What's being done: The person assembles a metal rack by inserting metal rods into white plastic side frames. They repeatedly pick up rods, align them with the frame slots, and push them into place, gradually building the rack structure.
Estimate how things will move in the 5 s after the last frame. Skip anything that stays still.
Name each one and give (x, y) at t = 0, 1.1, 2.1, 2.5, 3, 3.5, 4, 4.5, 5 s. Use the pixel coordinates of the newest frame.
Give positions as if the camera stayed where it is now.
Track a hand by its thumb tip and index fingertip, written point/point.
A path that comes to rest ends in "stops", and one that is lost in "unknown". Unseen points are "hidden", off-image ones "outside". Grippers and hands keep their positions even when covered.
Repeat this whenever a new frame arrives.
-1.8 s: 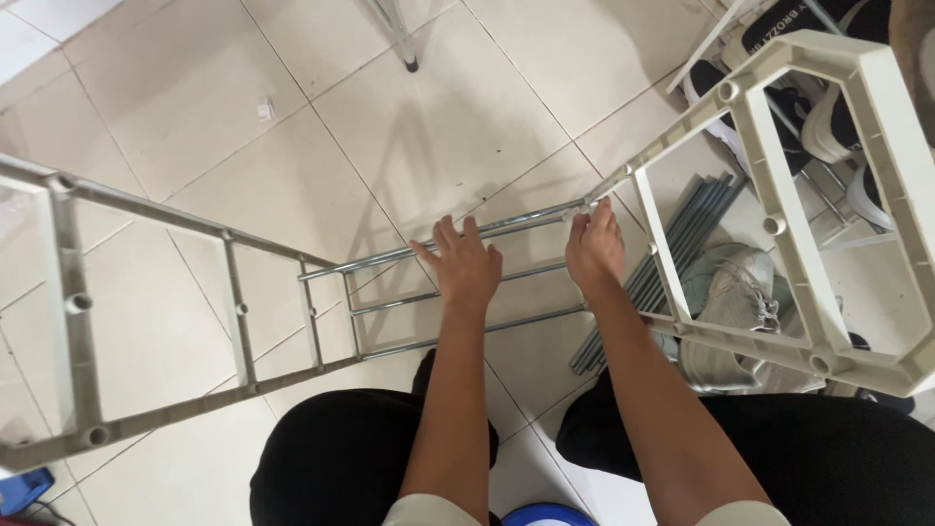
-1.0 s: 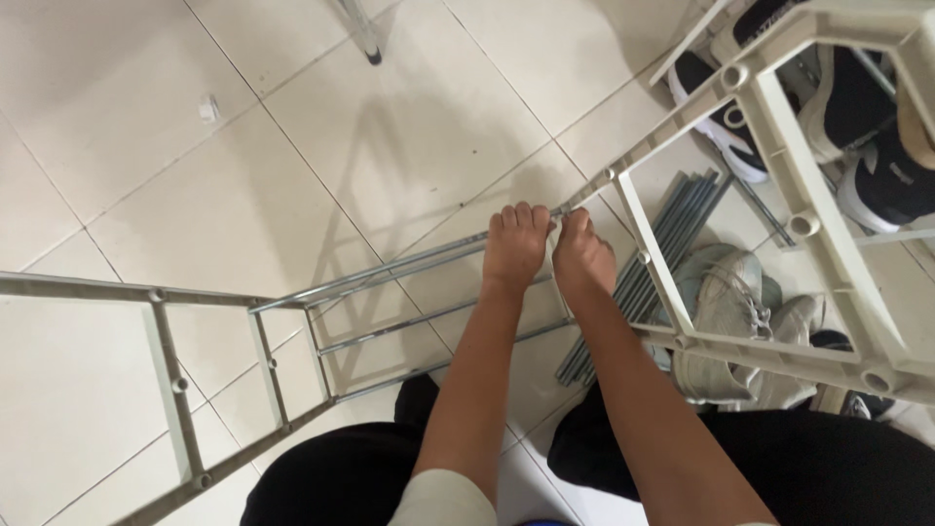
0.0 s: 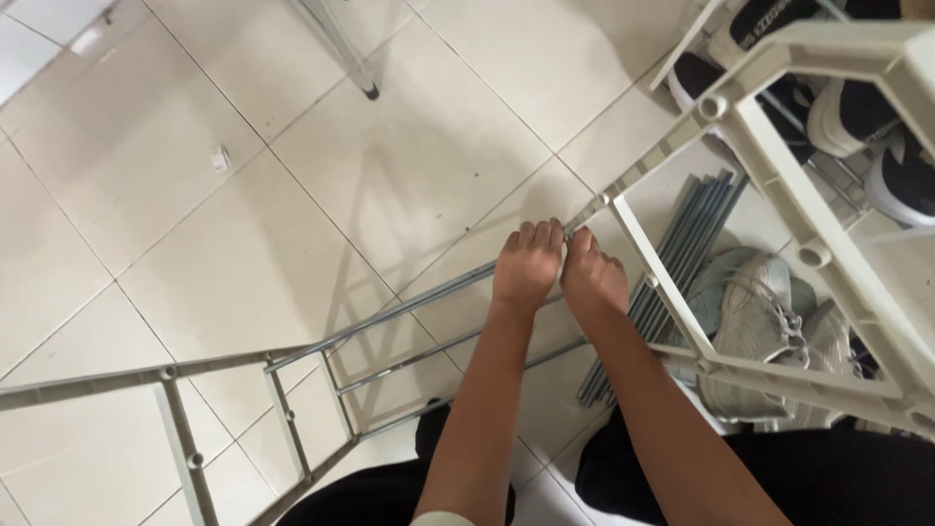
partly assembled rack with white side frames: (453, 343) (459, 349) (462, 340) (459, 341) (454, 371) (468, 381) (468, 381) (471, 362) (473, 335)
grey metal rod: (413, 304) (412, 313) (405, 328) (384, 327) (423, 389) (607, 383) (745, 324) (681, 296) (662, 306)
left hand: (554, 246)/(551, 228) (565, 244)/(543, 252) (545, 273)/(541, 274) (505, 240)/(498, 236) (569, 332)/(564, 325) (570, 398)/(537, 391) (678, 430)/(657, 404) (642, 357)/(605, 331) (615, 295)/(605, 295)
right hand: (572, 249)/(580, 247) (574, 255)/(582, 250) (563, 253)/(574, 245) (559, 241)/(577, 200) (583, 329)/(580, 318) (808, 363)/(796, 353) (667, 376)/(671, 368) (661, 313)/(665, 326) (651, 303)/(668, 304)

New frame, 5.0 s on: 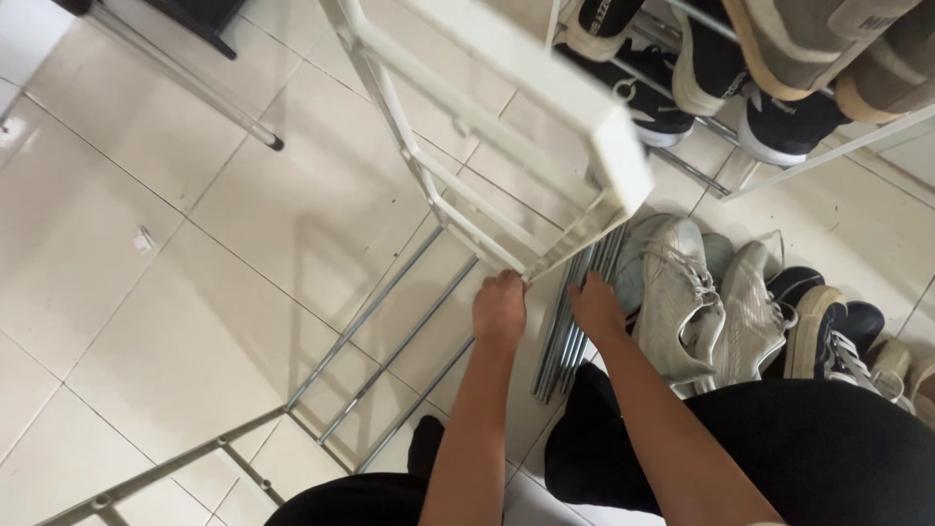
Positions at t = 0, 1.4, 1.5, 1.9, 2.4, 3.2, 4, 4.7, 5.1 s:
partly assembled rack with white side frames: (399, 351) (391, 334) (391, 334) (391, 334) (391, 334) (388, 323) (392, 303) (328, 323) (337, 349)
left hand: (526, 284)/(519, 285) (544, 344)/(543, 328) (544, 346)/(547, 331) (534, 347)/(536, 327) (465, 376)/(462, 358) (354, 467)/(319, 466) (249, 380)/(253, 376) (128, 495)/(67, 475) (87, 525)/(105, 521)
right hand: (570, 284)/(589, 282) (555, 320)/(572, 288) (554, 319)/(572, 290) (566, 335)/(584, 305) (516, 358)/(520, 338) (510, 296)/(508, 284) (547, 282)/(545, 280) (576, 317)/(569, 317) (619, 349)/(606, 341)

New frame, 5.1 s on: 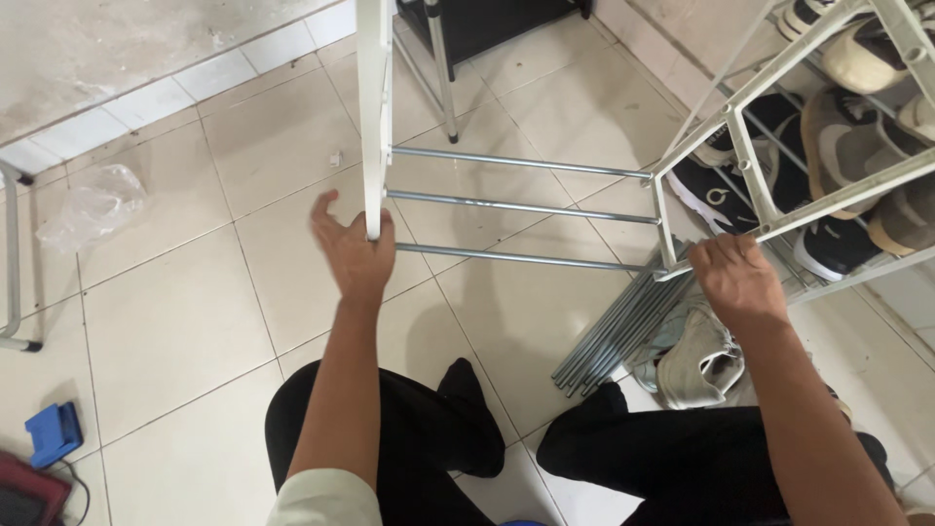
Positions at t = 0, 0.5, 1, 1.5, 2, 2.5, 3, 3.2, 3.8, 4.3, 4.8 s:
partly assembled rack with white side frames: (523, 207) (534, 181) (490, 232) (489, 234) (498, 241) (505, 247) (509, 255) (516, 264) (524, 267) (525, 269) (523, 291)
grey metal rod: (523, 259) (523, 259) (504, 246) (509, 247) (518, 249) (523, 259) (526, 261) (527, 266) (524, 249) (524, 262) (524, 262)
left hand: (386, 207)/(380, 219) (401, 173)/(399, 204) (402, 197)/(398, 221) (416, 210)/(411, 224) (436, 219)/(426, 244) (442, 224)/(432, 241) (434, 226)/(423, 247) (428, 223)/(412, 251) (420, 219)/(412, 253) (422, 228)/(421, 257) (423, 253)/(420, 282)
right hand: (713, 264)/(706, 256) (734, 202)/(724, 188) (525, 255)/(530, 238) (451, 274)/(450, 255) (430, 272)/(430, 269) (433, 278)/(439, 281) (428, 279)/(435, 282) (424, 278)/(430, 280) (424, 281)/(439, 275) (501, 245)/(505, 224) (610, 270)/(661, 239)

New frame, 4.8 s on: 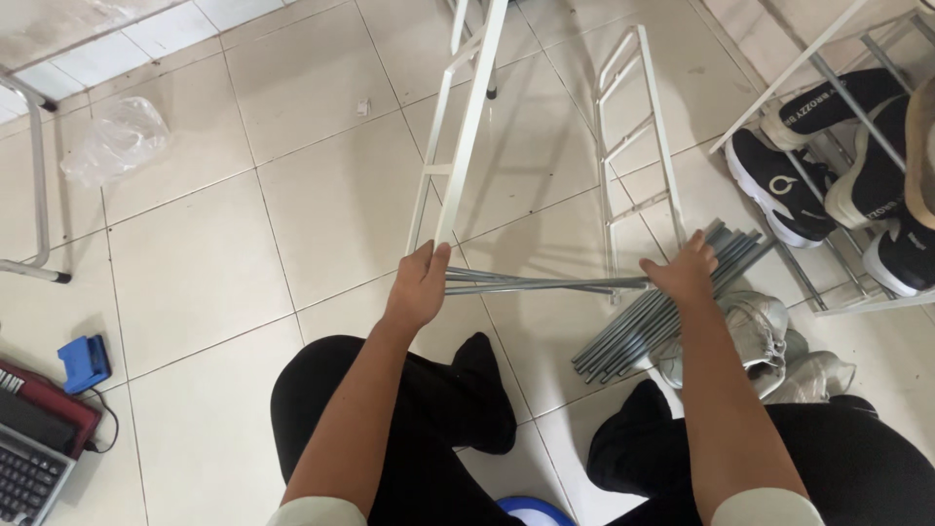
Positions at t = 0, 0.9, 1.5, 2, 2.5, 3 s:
partly assembled rack with white side frames: (548, 283) (540, 302) (472, 285) (470, 286) (458, 284) (472, 294)
grey metal rod: (560, 283) (560, 283) (497, 254) (489, 253) (479, 255) (454, 253)
left hand: (444, 245)/(439, 275) (426, 263)/(391, 257) (588, 287)/(592, 261) (580, 284)/(580, 276) (581, 284)/(571, 279) (566, 280)/(543, 280)
right hand: (644, 265)/(705, 235) (665, 252)/(668, 267) (620, 239)/(603, 240) (596, 249)/(598, 267) (593, 252)/(592, 265) (620, 257)/(617, 270)

